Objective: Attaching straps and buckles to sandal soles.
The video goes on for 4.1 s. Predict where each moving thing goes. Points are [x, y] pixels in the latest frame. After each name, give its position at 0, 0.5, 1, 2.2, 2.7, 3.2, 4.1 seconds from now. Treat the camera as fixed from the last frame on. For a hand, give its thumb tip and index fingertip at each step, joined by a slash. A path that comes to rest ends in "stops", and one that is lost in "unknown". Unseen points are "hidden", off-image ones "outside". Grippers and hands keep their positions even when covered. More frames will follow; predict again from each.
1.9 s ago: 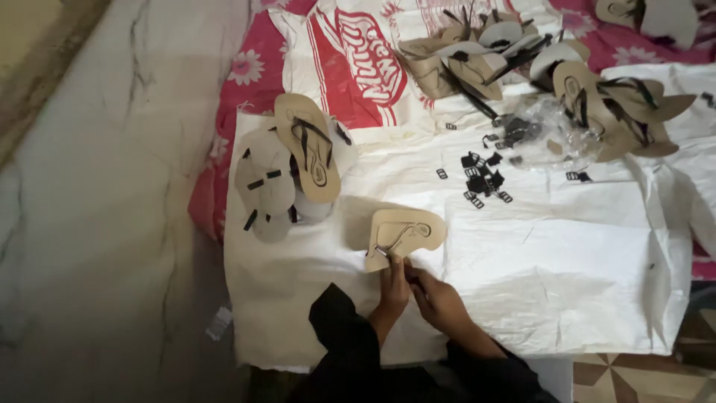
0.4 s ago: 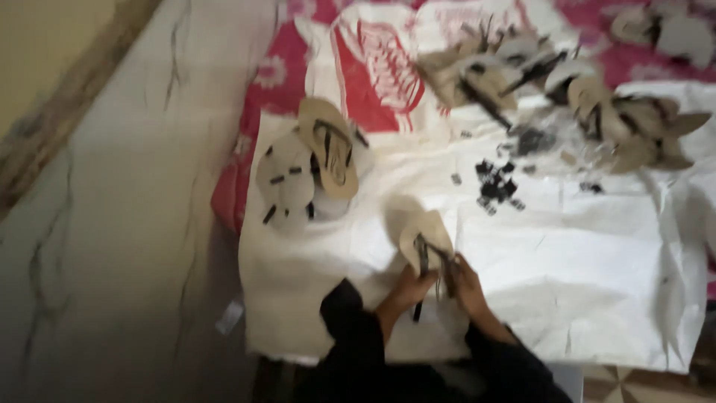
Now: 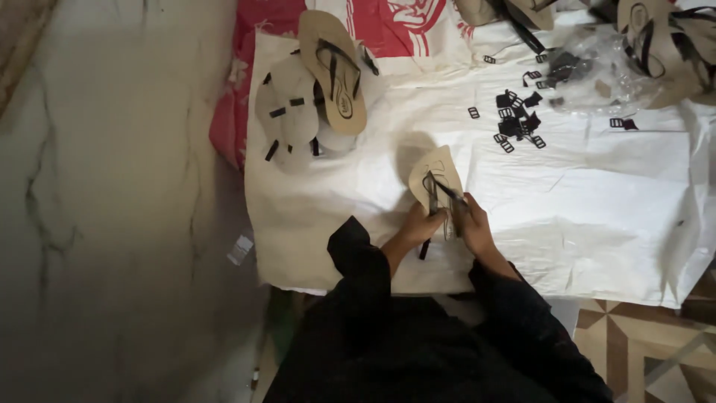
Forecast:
left hand: [445, 212]/[444, 212] [442, 203]/[440, 207] [441, 214]/[441, 190] [438, 201]/[437, 200] [445, 207]/[438, 200] [440, 202]/[428, 193] [440, 198]/[433, 209]
right hand: [461, 206]/[453, 202] [460, 206]/[459, 188] [455, 203]/[458, 186] [455, 196]/[453, 189] [466, 196]/[463, 185] [450, 207]/[455, 205] [458, 203]/[458, 196]

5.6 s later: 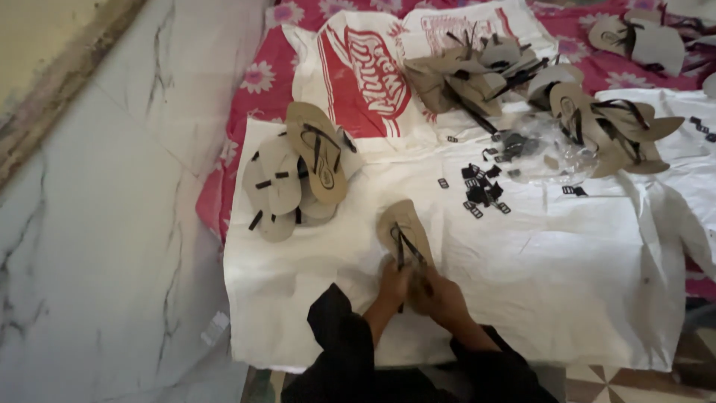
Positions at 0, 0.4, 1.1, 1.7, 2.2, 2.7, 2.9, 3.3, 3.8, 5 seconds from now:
tan sandal sole with black straps and white underside: [408, 252] [408, 246] [415, 249] [412, 251] [410, 252] [402, 251] [403, 252] [401, 248] [404, 241] [265, 119]
left hand: [409, 266]/[413, 268] [398, 255]/[405, 254] [424, 276]/[422, 289] [412, 270]/[419, 283] [414, 276]/[417, 286] [414, 272]/[418, 287] [413, 274]/[415, 277] [420, 267]/[406, 268] [414, 265]/[411, 286] [280, 177]/[268, 157]
right hand: [414, 292]/[421, 268] [404, 294]/[403, 284] [422, 272]/[428, 268] [408, 283]/[415, 279] [423, 285]/[425, 279] [426, 279]/[427, 275] [429, 273]/[433, 260] [429, 278]/[431, 260] [433, 273]/[435, 254] [427, 268]/[426, 259]

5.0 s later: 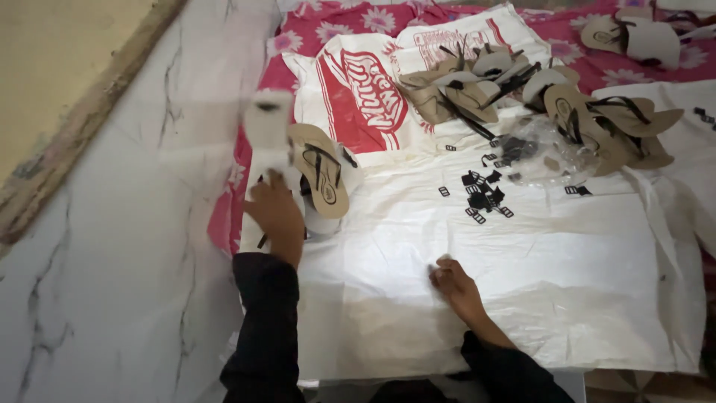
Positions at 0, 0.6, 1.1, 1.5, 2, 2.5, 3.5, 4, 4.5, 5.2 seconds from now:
tan sandal sole with black straps and white underside: [268, 137] [290, 173] stops
tan sandal sole with black straps and white underside: [578, 127] [578, 127] [578, 127] [578, 127] [578, 127] [585, 60] [411, 249] [420, 251] [426, 249] [408, 255]
left hand: [285, 191]/[272, 173] [336, 225]/[321, 203] [398, 282]/[399, 270] [397, 274]/[397, 261] [394, 267]/[398, 257] [402, 269]/[399, 255] [398, 266]/[398, 262] [421, 280]/[398, 255] [418, 288]/[405, 256] [402, 269]/[382, 253]
right hand: [435, 273]/[434, 264] [438, 272]/[435, 268] [537, 201]/[526, 198] [623, 159]/[641, 160] [633, 152]/[634, 136] [603, 125]/[613, 101] [416, 287]/[420, 270] [424, 296]/[428, 277] [419, 291]/[416, 283] [430, 309]/[433, 315]

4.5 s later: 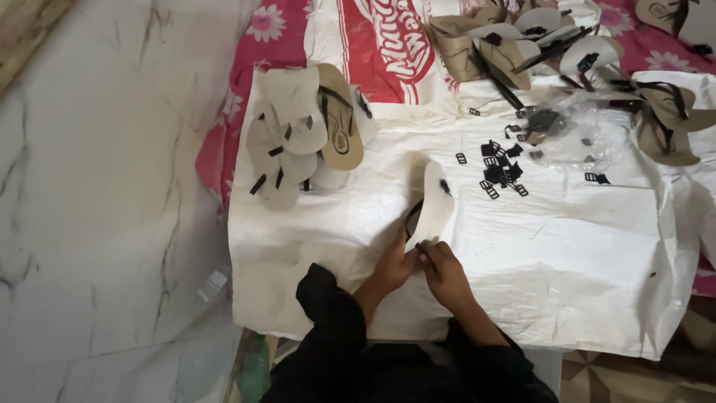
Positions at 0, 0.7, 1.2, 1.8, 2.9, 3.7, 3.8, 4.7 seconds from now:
tan sandal sole with black straps and white underside: [431, 213] [411, 216] [422, 234] [424, 240] [417, 248] [423, 252] [420, 246] [426, 251]
left hand: [418, 252]/[410, 218] [406, 231]/[386, 212] [415, 244]/[418, 232] [413, 240]/[418, 244] [417, 249]/[421, 247] [416, 252]/[423, 247] [416, 250]/[421, 246] [417, 252]/[429, 244]
right hand: [422, 256]/[418, 247] [428, 274]/[430, 280] [435, 247]/[441, 231] [434, 234]/[436, 228] [422, 245]/[425, 230] [438, 244]/[435, 237] [435, 245]/[435, 235] [430, 249]/[439, 240]

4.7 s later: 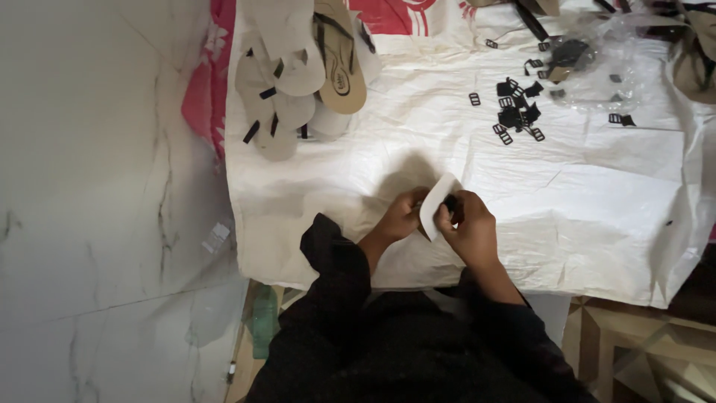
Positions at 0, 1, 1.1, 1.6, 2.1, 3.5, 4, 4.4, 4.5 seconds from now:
tan sandal sole with black straps and white underside: [436, 207] [437, 224] [436, 220] [444, 218] [445, 220] [441, 220] [434, 221] [435, 228] [441, 232]
left hand: [428, 208]/[441, 200] [434, 234]/[438, 221] [442, 232]/[440, 214] [434, 219]/[449, 211] [443, 216]/[448, 218] [443, 208]/[444, 218] [447, 215]/[446, 224] [453, 222]/[450, 231] [451, 223]/[448, 231]
right hand: [444, 207]/[454, 197] [442, 221]/[454, 218] [439, 221]/[452, 218] [456, 212]/[459, 205] [460, 224]/[463, 207] [460, 215]/[460, 208] [452, 218]/[453, 209] [452, 219]/[454, 215] [478, 187]/[468, 193]

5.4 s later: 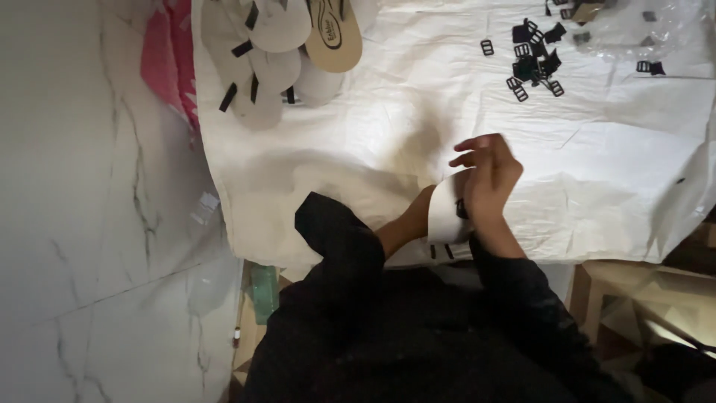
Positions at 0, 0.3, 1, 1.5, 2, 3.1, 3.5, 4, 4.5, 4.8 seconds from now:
tan sandal sole with black straps and white underside: [447, 210] [445, 216] [453, 197] [447, 200] [448, 205] [449, 206] [452, 202] [463, 201] stops
left hand: [465, 195]/[465, 206] [451, 193]/[453, 203] [449, 180]/[461, 185] [453, 183]/[465, 187] [452, 181]/[465, 185] [444, 170]/[459, 173] [442, 160]/[457, 163] [467, 194]/[460, 193] [452, 181]/[456, 181] [452, 189]/[463, 177]
right hand: [491, 139]/[461, 151] [441, 147]/[449, 155] [478, 169]/[476, 153] [456, 194]/[458, 175] [454, 210]/[453, 180] [449, 203]/[456, 184] [463, 188]/[468, 179] [473, 191]/[475, 185] [484, 184]/[490, 172] [482, 193]/[484, 179]

